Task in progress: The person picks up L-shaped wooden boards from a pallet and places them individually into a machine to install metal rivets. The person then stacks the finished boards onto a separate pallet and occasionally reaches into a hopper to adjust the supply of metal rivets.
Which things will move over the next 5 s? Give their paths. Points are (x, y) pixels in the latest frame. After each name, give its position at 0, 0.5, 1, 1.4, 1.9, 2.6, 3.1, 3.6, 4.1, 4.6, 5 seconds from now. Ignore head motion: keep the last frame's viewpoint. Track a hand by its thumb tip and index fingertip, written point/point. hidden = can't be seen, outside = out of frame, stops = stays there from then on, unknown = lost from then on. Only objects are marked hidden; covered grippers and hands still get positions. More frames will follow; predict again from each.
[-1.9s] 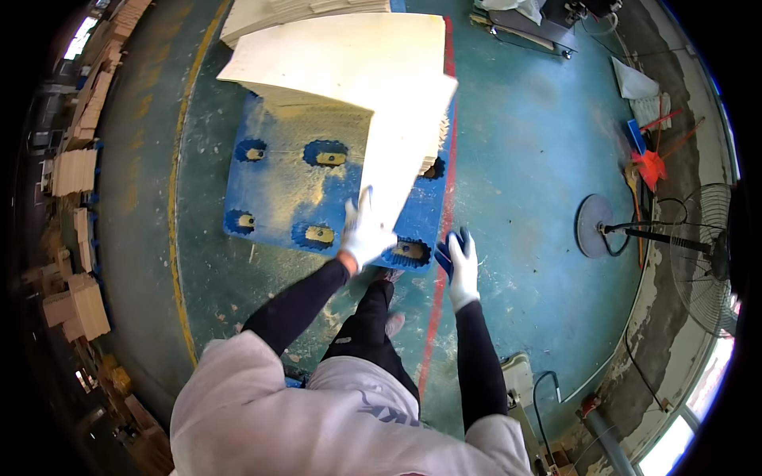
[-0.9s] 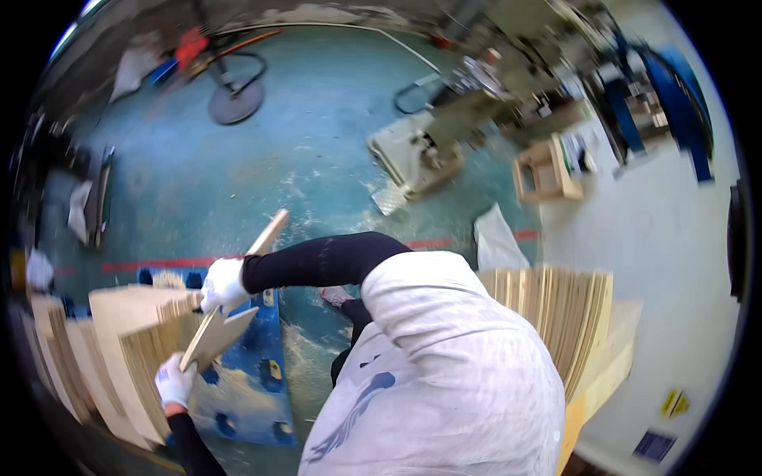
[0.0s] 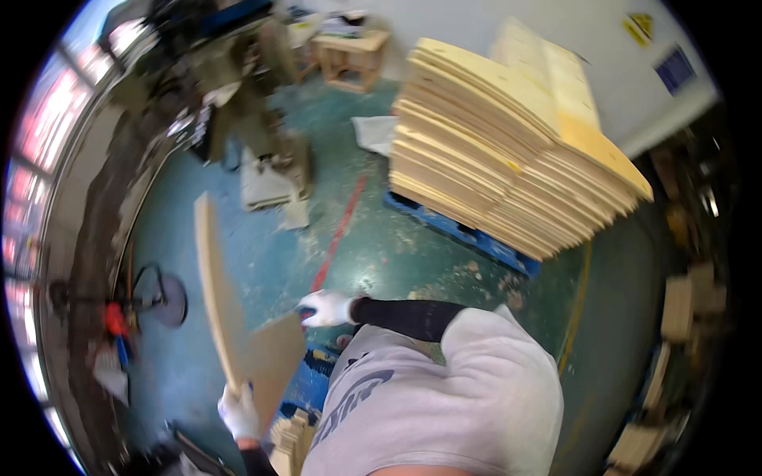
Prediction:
L-shaped wooden board with striped grain: (254, 357) (330, 129) (363, 135) (280, 173) (241, 190) (231, 199) (239, 194) (236, 190) (253, 200) (258, 200) (258, 209)
left hand: (246, 382)/(246, 383) (287, 194)/(282, 187) (235, 197)/(226, 186) (177, 207)/(173, 191) (160, 174)/(161, 161) (166, 161)/(172, 147) (172, 156)/(178, 144) (164, 163)/(167, 175) (176, 152)/(182, 161) (177, 150)/(183, 159) (179, 156)/(186, 164)
right hand: (307, 323)/(301, 308) (345, 229)/(373, 187) (390, 164)/(403, 158) (340, 211)/(340, 198) (296, 243)/(303, 229) (280, 256)/(291, 243) (295, 248)/(303, 235) (285, 250)/(296, 234) (306, 266)/(316, 251) (310, 265)/(316, 250) (301, 269)/(310, 256)

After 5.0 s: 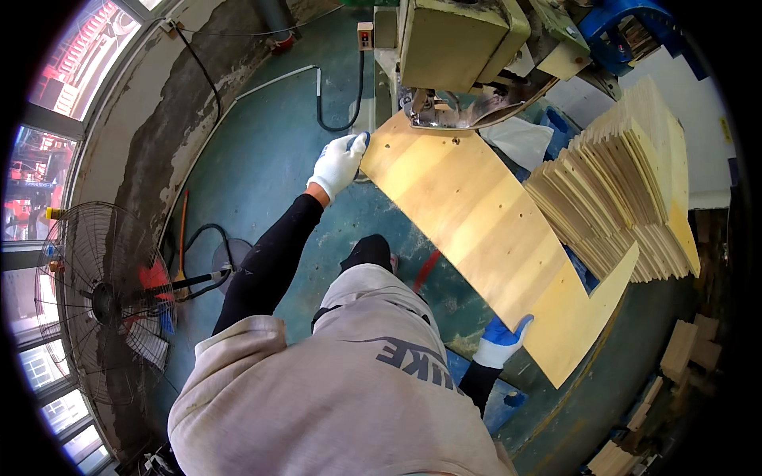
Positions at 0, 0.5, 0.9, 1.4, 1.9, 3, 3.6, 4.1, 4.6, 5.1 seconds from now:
L-shaped wooden board with striped grain: (524, 268) (521, 271) (531, 265) (531, 271) (528, 245) (441, 199) (441, 192) (440, 188) (388, 202) (344, 163)
left hand: (365, 136)/(362, 144) (364, 128)/(362, 138) (392, 107)/(390, 121) (408, 112)/(404, 122) (405, 108)/(404, 119) (267, 91)/(264, 108) (283, 86)/(285, 97) (247, 95)/(274, 93) (284, 143)/(302, 143) (241, 121)/(260, 117)
right hand: (532, 318)/(527, 300) (530, 329)/(525, 308) (540, 322)/(537, 301) (529, 322)/(533, 309) (547, 305)/(536, 283) (471, 260)/(471, 240) (470, 256)/(472, 239) (471, 255)/(474, 238) (403, 265)/(405, 248) (483, 303)/(492, 289)

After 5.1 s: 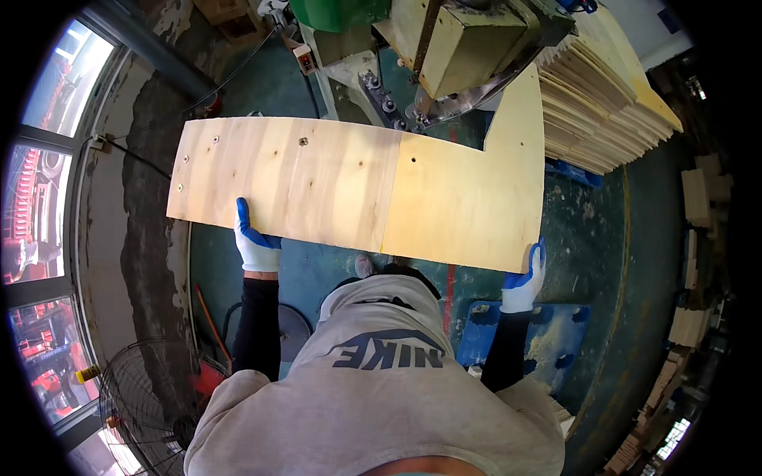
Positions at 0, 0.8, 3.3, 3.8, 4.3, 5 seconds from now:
L-shaped wooden board with striped grain: (369, 190) (376, 158) (268, 193) (257, 182) (215, 190) (190, 226)
left hand: (241, 200)/(255, 186) (259, 174)/(269, 164) (238, 223)/(232, 210) (232, 207)/(230, 193) (230, 233)/(225, 223) (203, 270)/(203, 256)
right hand: (539, 248)/(538, 233) (540, 212)/(543, 200) (441, 169)/(433, 169) (439, 169)/(430, 165) (387, 212)/(383, 203) (386, 181)/(380, 179)

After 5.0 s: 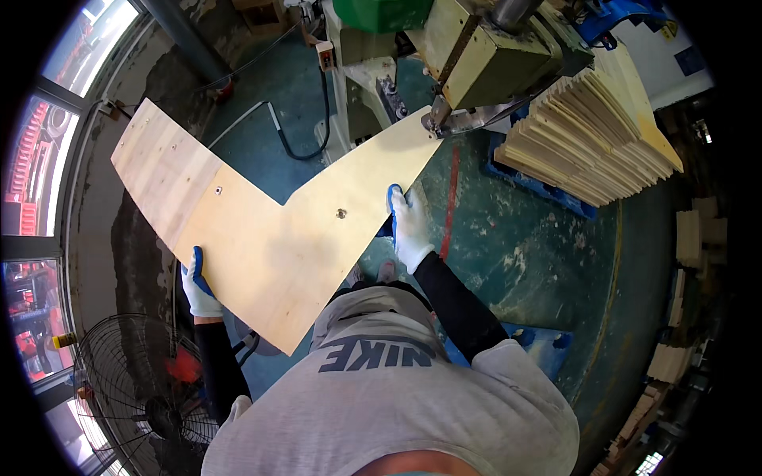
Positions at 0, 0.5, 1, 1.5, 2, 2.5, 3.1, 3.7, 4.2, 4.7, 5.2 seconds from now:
L-shaped wooden board with striped grain: (193, 202) (195, 195) (194, 186) (255, 285) (488, 271) (656, 224) (675, 154) (637, 91) (633, 87) (633, 87) hidden
left hand: (199, 249)/(200, 236) (201, 241)/(201, 228) (193, 231)/(197, 216) (234, 300)/(256, 295) (457, 266)/(456, 261) (631, 229)/(630, 220) (643, 130)/(639, 122) (613, 85)/(599, 67) (612, 88)/(601, 71) (583, 216)/(575, 216) (525, 350)/(519, 354)
right hand: (394, 187)/(387, 184) (393, 185)/(386, 181) (383, 182)/(376, 180) (383, 226)/(381, 209) (588, 286)/(580, 282) (643, 294)/(653, 297) (677, 178)/(684, 178) (640, 109)/(644, 104) (642, 117)/(643, 110) (612, 118)/(605, 113) (530, 226)/(527, 225)

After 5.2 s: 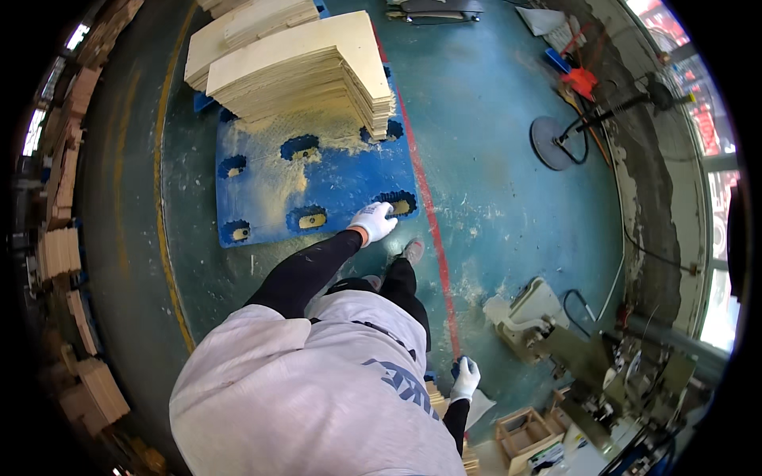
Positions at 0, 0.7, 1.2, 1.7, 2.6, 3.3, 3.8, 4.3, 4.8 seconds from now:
L-shaped pale wooden board: (310, 38) (310, 38) (299, 41) (296, 83) (542, 281) (486, 314) (485, 302) (519, 345) (544, 343)
left hand: (395, 221)/(388, 210) (394, 95)/(366, 79) (312, 97)/(283, 71) (310, 222)/(281, 180) (576, 309)/(580, 292) (566, 257)/(556, 258) (562, 247)/(552, 242) (588, 288)/(581, 283) (597, 282)/(589, 279)
right hand: (467, 358)/(464, 356) (465, 303)/(462, 303) (469, 259)/(465, 258) (466, 263)/(464, 260) (554, 283)/(561, 274) (501, 399)/(496, 422) (451, 379)/(459, 368) (489, 420)/(486, 415) (510, 432)/(507, 427)

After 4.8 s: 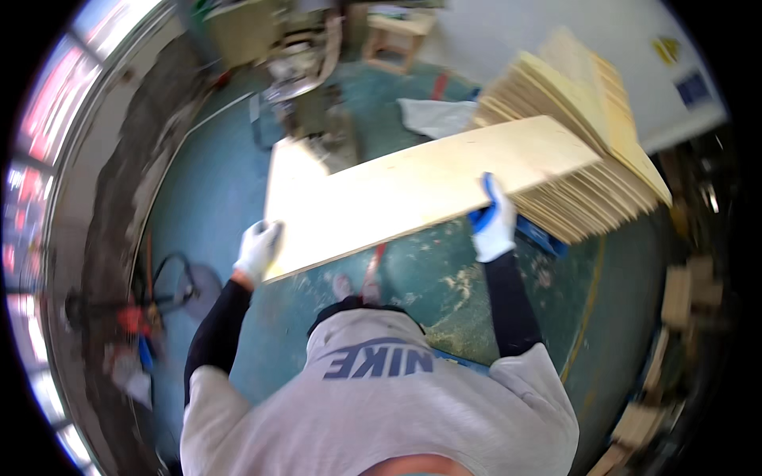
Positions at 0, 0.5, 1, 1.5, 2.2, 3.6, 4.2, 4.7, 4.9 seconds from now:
L-shaped pale wooden board: (381, 200) (390, 258) (402, 269) (408, 250) (408, 248) (381, 170) (379, 169) (387, 171) (386, 173)
left hand: (287, 217)/(290, 220) (276, 280)/(263, 260) (287, 283)/(275, 262) (302, 244)/(281, 219) (304, 235)/(284, 214) (280, 151)/(270, 134) (278, 152)/(268, 131) (283, 160)/(274, 141) (282, 160)/(273, 142)
right hand: (497, 187)/(488, 182) (514, 257)/(494, 245) (517, 274)/(500, 261) (521, 262)/(504, 252) (521, 261)/(505, 250) (493, 199)/(476, 192) (491, 201)/(479, 195) (492, 207)/(477, 199) (493, 208)/(477, 201)

